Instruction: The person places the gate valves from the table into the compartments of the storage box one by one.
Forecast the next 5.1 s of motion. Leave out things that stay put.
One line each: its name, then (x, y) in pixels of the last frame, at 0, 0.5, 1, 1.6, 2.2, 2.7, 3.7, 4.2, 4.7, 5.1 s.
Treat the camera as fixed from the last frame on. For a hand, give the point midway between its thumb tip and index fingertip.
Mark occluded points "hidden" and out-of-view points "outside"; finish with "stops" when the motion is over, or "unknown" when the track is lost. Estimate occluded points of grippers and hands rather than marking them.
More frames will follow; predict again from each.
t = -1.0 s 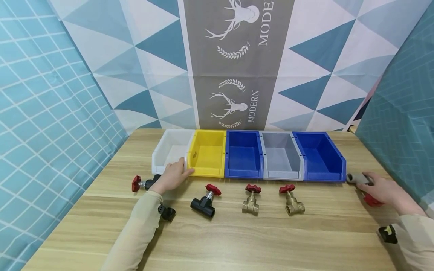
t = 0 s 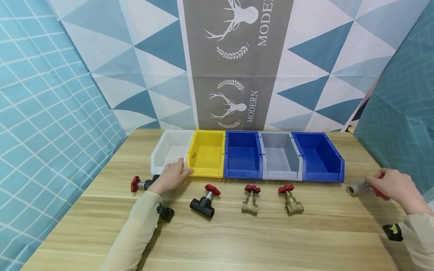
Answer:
gray plastic gate valve with red handwheel: (366, 188) hidden hidden (336, 163) (320, 159) (316, 156) (313, 159) stops

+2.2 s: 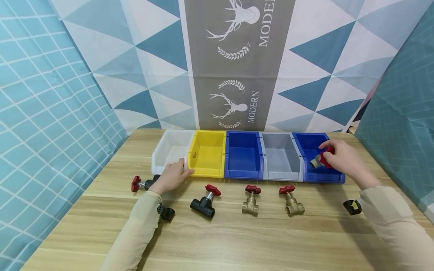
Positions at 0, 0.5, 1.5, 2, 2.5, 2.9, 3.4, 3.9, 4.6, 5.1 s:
right hand: (322, 150) (317, 152) (316, 160) (317, 162) (319, 164) stops

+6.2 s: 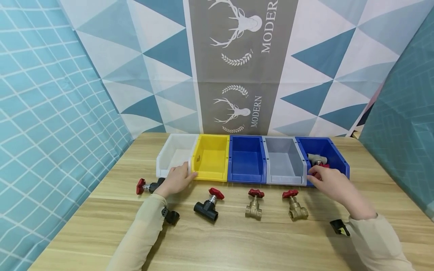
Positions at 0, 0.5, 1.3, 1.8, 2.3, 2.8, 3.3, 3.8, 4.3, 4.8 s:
brass gate valve with red handwheel: (295, 205) (295, 205) (295, 205) (295, 205) (295, 205) (295, 205) (288, 199) stops
right hand: (306, 178) (295, 191) (284, 198) (281, 199) (280, 201) (282, 203) (282, 205) (284, 206) stops

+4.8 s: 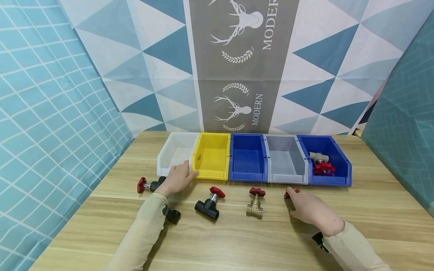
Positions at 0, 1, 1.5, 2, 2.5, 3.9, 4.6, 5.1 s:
brass gate valve with red handwheel: (290, 197) (293, 199) (293, 200) (293, 194) (293, 184) (291, 165) (285, 167) (282, 168)
right hand: (287, 206) (289, 204) (293, 204) (292, 196) (293, 184) (292, 164) (285, 166) (283, 169)

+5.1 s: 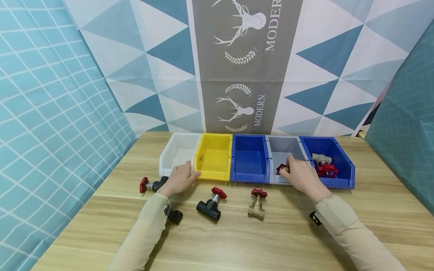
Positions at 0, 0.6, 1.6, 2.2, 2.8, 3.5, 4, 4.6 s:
right hand: (285, 170) (285, 168) (284, 163) (282, 168) (283, 167) (273, 173) (262, 183) (250, 195)

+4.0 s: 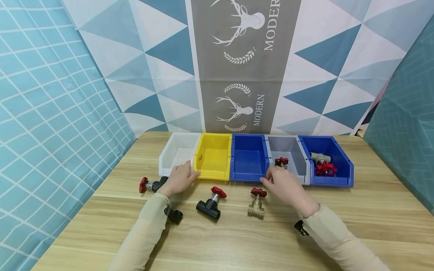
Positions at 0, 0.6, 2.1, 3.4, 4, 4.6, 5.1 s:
brass gate valve with red handwheel: (257, 204) (257, 204) (253, 205) (251, 198) (252, 181) (250, 168) (249, 163)
right hand: (261, 183) (250, 194) (250, 214) (248, 206) (249, 188) (247, 175) (244, 171)

